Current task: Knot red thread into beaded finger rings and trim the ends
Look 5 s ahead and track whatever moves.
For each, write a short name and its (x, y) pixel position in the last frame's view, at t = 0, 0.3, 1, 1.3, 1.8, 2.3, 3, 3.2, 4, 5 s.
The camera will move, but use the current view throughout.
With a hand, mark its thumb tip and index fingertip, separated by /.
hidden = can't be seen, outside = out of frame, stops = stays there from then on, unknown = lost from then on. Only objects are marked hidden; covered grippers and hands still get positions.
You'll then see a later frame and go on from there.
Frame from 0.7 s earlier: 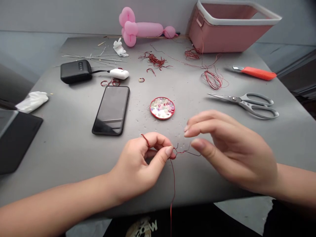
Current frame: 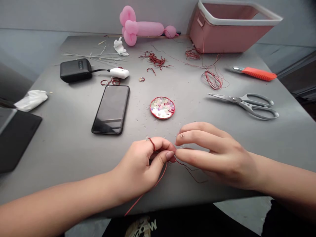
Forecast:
red thread ring with bead and loose ends: (174, 158) (175, 157) (174, 158) (175, 156) (173, 157) (177, 156) (176, 154) (180, 150) (174, 148) (175, 145)
left hand: (169, 151)/(175, 158) (171, 151)/(176, 160) (173, 151)/(172, 159) (169, 153)/(171, 160) (169, 154)/(171, 160) (171, 152)/(173, 155) (176, 149)/(173, 152) (179, 152)/(174, 144) (178, 155)/(170, 151) (178, 145)/(170, 142)
right hand: (186, 149)/(181, 159) (184, 145)/(177, 157) (171, 152)/(179, 155) (173, 153)/(177, 154) (184, 155)/(178, 161) (180, 153)/(177, 155) (177, 166)/(181, 158) (181, 157)/(182, 153) (177, 149)/(183, 152) (181, 147)/(173, 148)

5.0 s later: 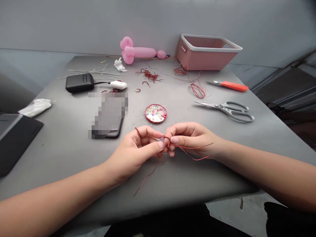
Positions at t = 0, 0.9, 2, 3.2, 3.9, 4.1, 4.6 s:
red thread ring with bead and loose ends: (166, 142) (167, 144) (170, 148) (167, 149) (168, 149) (169, 149) (165, 143)
left hand: (169, 141)/(163, 140) (171, 142)/(162, 142) (170, 147)/(168, 145) (169, 147)/(164, 147) (171, 149)/(167, 148) (173, 149)/(169, 146) (168, 142)/(161, 142)
right hand: (171, 142)/(166, 145) (173, 143)/(172, 147) (172, 141)/(176, 142) (176, 148)/(181, 155) (168, 148)/(171, 153) (169, 148)/(174, 154) (173, 138)/(176, 137)

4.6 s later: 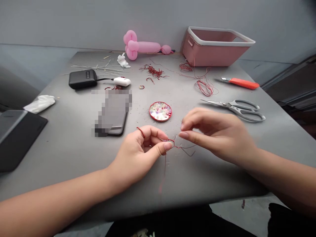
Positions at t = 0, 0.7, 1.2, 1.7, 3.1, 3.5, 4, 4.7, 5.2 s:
red thread ring with bead and loose ends: (171, 143) (175, 154) (179, 154) (179, 150) (171, 142) (174, 149) (177, 152) (173, 140) (176, 142)
left hand: (174, 142)/(166, 142) (175, 156)/(174, 156) (178, 158)/(175, 155) (178, 154)/(175, 151) (173, 143)/(169, 141) (169, 146)/(172, 145) (174, 150)/(173, 148) (173, 142)/(175, 136) (166, 143)/(178, 136)
right hand: (179, 138)/(183, 137) (177, 149)/(178, 158) (173, 163)/(183, 159) (177, 150)/(182, 149) (179, 141)/(174, 142) (175, 147)/(176, 152) (176, 150)/(179, 158) (178, 138)/(178, 145) (178, 141)/(180, 150)

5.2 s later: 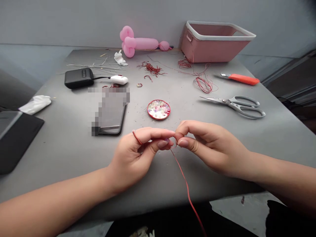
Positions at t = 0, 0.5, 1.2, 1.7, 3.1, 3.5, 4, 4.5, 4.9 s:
left hand: (164, 142)/(176, 135) (169, 144)/(172, 135) (166, 143)/(171, 143) (170, 143)/(169, 142) (172, 150)/(173, 148) (168, 144)/(166, 137) (163, 149)/(171, 145) (164, 148)/(173, 141) (164, 145)/(172, 142)
right hand: (176, 139)/(179, 149) (176, 138)/(174, 133) (172, 144)/(170, 148) (173, 139)/(172, 145) (176, 146)/(178, 142) (173, 144)/(173, 140) (172, 147)/(173, 143) (175, 147)/(176, 146) (178, 140)/(172, 148)

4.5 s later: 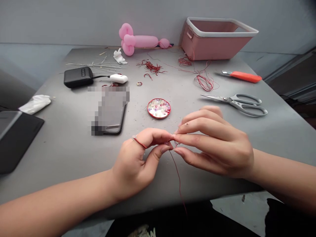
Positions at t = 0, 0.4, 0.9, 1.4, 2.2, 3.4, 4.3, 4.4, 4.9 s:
red thread ring with bead and loose ends: (174, 144) (172, 142) (175, 143) (171, 144) (169, 138) (176, 148) (177, 148) (177, 147) (174, 142)
left hand: (164, 147)/(174, 140) (164, 144)/(173, 141) (166, 147)/(174, 145) (167, 144)/(171, 142) (169, 139)/(164, 135) (171, 151)/(175, 150) (172, 151)/(176, 150) (171, 151)/(175, 150) (168, 146)/(172, 145)
right hand: (175, 146)/(176, 145) (178, 139)/(173, 147) (173, 142)/(175, 151) (175, 146)/(176, 147) (177, 133)/(175, 132) (172, 155)/(179, 154) (176, 162)/(183, 156) (172, 158)/(182, 154) (177, 145)/(176, 147)

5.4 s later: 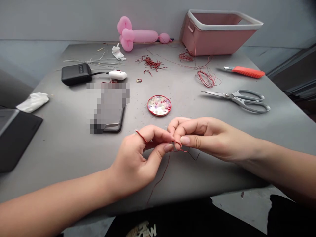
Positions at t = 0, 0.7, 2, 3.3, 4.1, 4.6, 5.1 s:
red thread ring with bead and loose ends: (177, 145) (171, 138) (172, 147) (173, 144) (167, 133) (166, 132) (163, 126)
gray-handled scissors: (235, 98) (235, 98) (235, 98) (235, 98) (234, 99) (233, 96) (240, 77)
left hand: (171, 145)/(174, 146) (170, 139)/(167, 136) (169, 146)/(175, 146) (169, 143)/(171, 141) (170, 132)/(165, 131) (171, 132)/(164, 130) (165, 129)/(159, 126)
right hand: (176, 140)/(181, 154) (181, 135)/(176, 139) (170, 154)/(180, 152) (174, 143)/(176, 151) (253, 108)/(240, 102) (252, 96)/(242, 97) (230, 88)/(265, 89)

